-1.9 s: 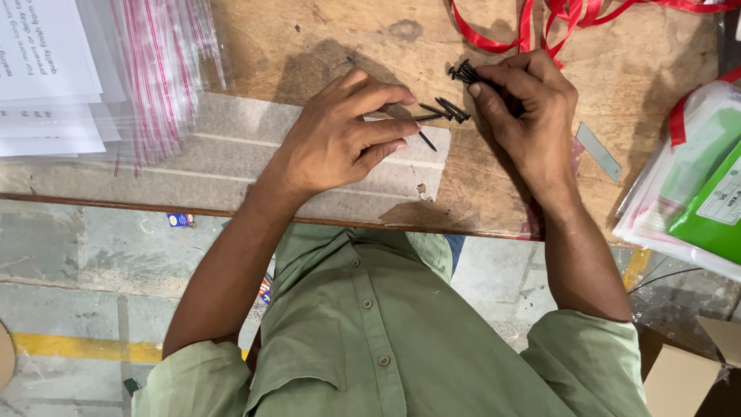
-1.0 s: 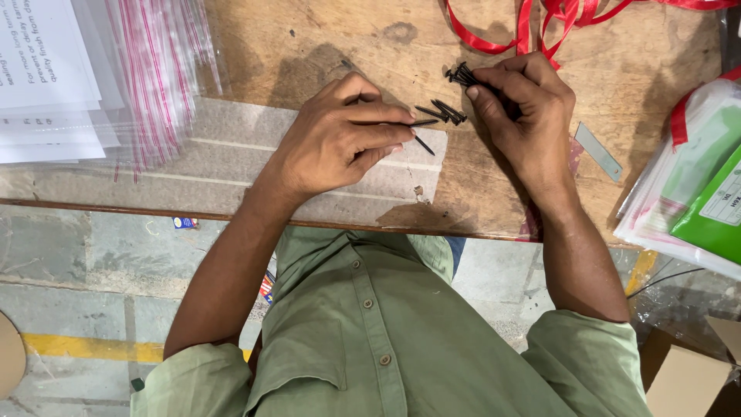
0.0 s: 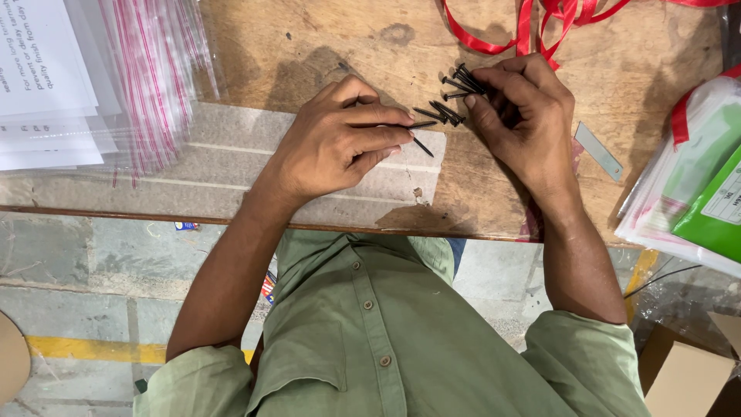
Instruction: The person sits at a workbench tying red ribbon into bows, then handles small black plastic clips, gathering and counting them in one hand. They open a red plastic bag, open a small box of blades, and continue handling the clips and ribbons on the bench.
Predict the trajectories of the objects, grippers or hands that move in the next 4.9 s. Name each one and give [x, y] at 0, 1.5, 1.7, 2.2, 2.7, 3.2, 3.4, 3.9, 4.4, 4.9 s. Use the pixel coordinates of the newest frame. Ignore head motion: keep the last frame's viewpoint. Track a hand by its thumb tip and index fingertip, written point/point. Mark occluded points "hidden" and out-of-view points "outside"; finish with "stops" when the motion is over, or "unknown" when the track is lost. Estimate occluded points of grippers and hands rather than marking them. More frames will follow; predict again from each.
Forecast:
bunch of black screws: [457, 95] [440, 97] [443, 111] [443, 111] [443, 111] [443, 111] [443, 111] [443, 111] [445, 90] [435, 96]
left hand: [394, 153]/[408, 139] [398, 140]/[409, 127] [404, 142]/[413, 123] [393, 144]/[403, 131] [385, 139]/[401, 132] [380, 142]/[395, 132] [379, 144]/[396, 135] [382, 141]/[395, 130] [390, 128]/[395, 107] [392, 133]/[400, 110]
right hand: [470, 100]/[475, 73] [421, 154]/[442, 78] [426, 132]/[453, 70] outside outside outside outside outside [461, 88]/[456, 67] [421, 136]/[446, 70]

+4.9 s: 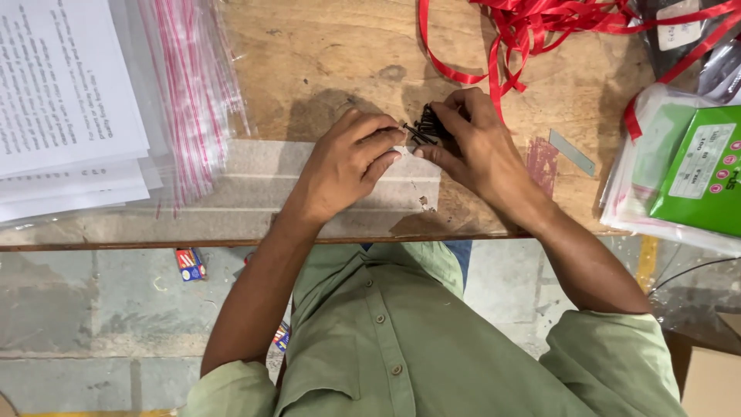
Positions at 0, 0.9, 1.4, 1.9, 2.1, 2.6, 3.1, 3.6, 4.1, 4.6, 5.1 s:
bunch of black screws: [428, 127] [431, 126] [436, 124] [433, 126] [433, 127] [430, 131] [428, 139] [423, 151] stops
left hand: [396, 158]/[402, 137] [416, 167]/[420, 131] [410, 163]/[415, 149] [398, 170]/[409, 164] [401, 170]/[410, 164] [405, 172]/[411, 163] [403, 170]/[418, 155] [410, 180]/[418, 163] stops
right hand: [420, 159]/[436, 105] [428, 175]/[443, 133] [435, 171]/[439, 158] [444, 156]/[450, 131] [435, 157]/[436, 132] [431, 160]/[434, 137] [434, 166]/[435, 146] [448, 147]/[448, 132] [442, 150]/[444, 133] stops

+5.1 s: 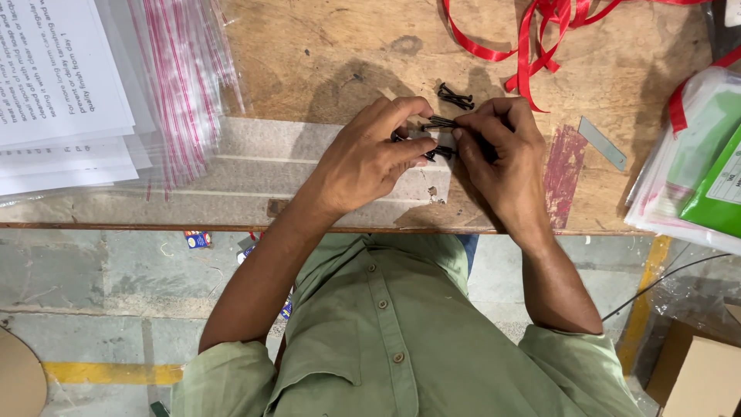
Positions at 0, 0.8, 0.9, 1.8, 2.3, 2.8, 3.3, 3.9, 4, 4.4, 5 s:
left hand: [426, 166]/[436, 146] [424, 167]/[436, 146] [423, 165]/[437, 146] [423, 166]/[435, 147] [422, 166]/[435, 148] [422, 166]/[433, 148] [422, 167]/[433, 149] [421, 169]/[434, 150] [421, 169]/[435, 149] [431, 164]/[440, 135] [402, 173]/[385, 128]
right hand: [459, 138]/[463, 119] [453, 145]/[457, 127] [463, 136]/[467, 118] [476, 113]/[481, 101] [475, 113]/[479, 100] [495, 130]/[499, 118] [484, 119]/[488, 108] [474, 124]/[473, 110] [472, 126]/[470, 103] [446, 126]/[443, 106] [452, 138]/[450, 119]

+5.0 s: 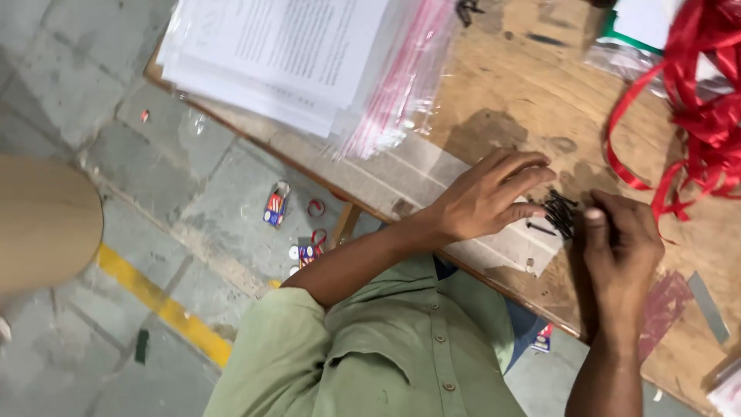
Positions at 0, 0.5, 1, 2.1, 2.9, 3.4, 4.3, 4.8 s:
bunch of black screws: [559, 213] [559, 213] [568, 221] [562, 213] [554, 210] [564, 211] [581, 219] [581, 219]
red plastic bag: hidden hidden hidden [276, 168] [238, 156] [189, 165] [193, 134] [518, 206]
left hand: [538, 219]/[551, 178] [267, 171]/[245, 160] [301, 149]/[274, 129] [254, 175]/[239, 161] [216, 150]/[206, 148] [184, 193]/[200, 181] [201, 169]/[191, 172] [477, 216]/[467, 211]
right hand: [593, 213]/[595, 201] [534, 255]/[581, 199] [521, 253]/[590, 200] [527, 228]/[568, 198] [529, 230]/[569, 200] [541, 228]/[576, 196] [578, 241]/[647, 201] [549, 274]/[592, 251]

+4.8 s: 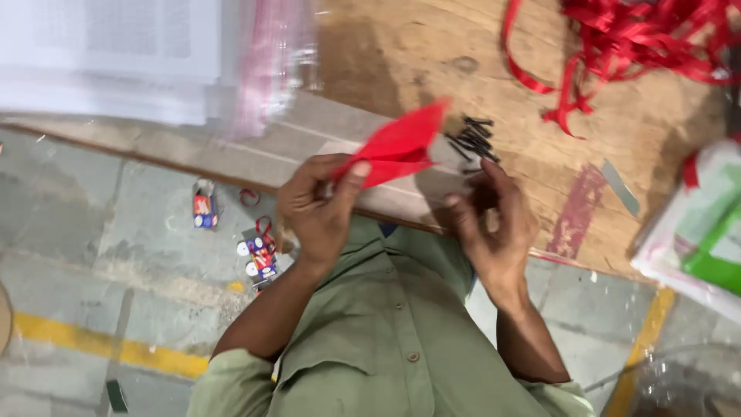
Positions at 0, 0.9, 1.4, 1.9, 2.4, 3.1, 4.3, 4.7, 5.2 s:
red plastic bag: [396, 146] [346, 154] [367, 171] [336, 142] [379, 146] [393, 164] [389, 111] [375, 119] [375, 137]
left hand: [361, 172]/[350, 170] [292, 146]/[302, 139] [364, 192]/[336, 168] [302, 170]/[290, 162] [395, 202]/[356, 93] [426, 195]/[357, 107] [367, 151]/[359, 127] [383, 208]/[349, 114] [382, 161]/[345, 82]
right hand: [452, 200]/[481, 162] [408, 204]/[406, 186] [358, 189]/[373, 186] [365, 133]/[378, 128] [387, 151]/[414, 112] [413, 170]/[417, 157] [414, 202]/[391, 159] [397, 167]/[382, 150] [464, 174]/[476, 95]

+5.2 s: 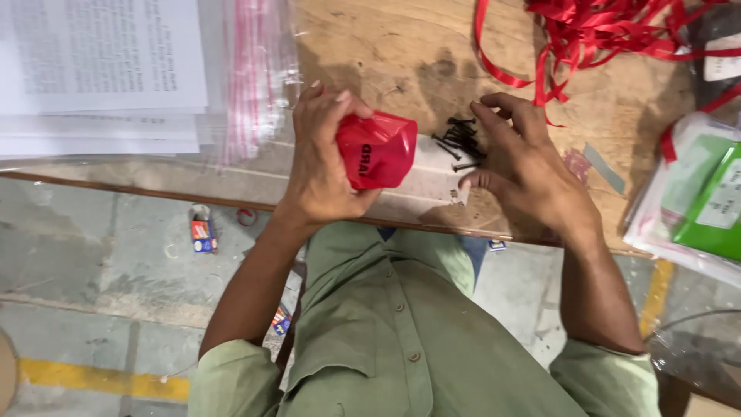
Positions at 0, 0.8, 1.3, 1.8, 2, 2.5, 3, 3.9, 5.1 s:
bunch of black screws: [463, 140] [453, 128] [484, 121] [421, 154] [421, 144] hidden hidden hidden hidden
red plastic bag: [377, 149] [386, 139] [383, 139] [379, 139] [373, 136] [375, 133] [381, 134] [384, 132] [398, 126]
left hand: [385, 173]/[348, 99] [390, 183]/[369, 85] [401, 182]/[357, 79] [396, 183]/[360, 80] [402, 185]/[361, 83] [395, 178]/[362, 82] [391, 176]/[360, 79] [395, 174]/[364, 81] [357, 177]/[357, 168]
right hand: [463, 183]/[471, 109] [461, 136]/[467, 117] [484, 112]/[489, 119] [408, 133]/[413, 149] [396, 120]/[388, 130] [411, 125]/[388, 108] [477, 124]/[479, 101] [418, 122]/[415, 106] [440, 109]/[440, 83]

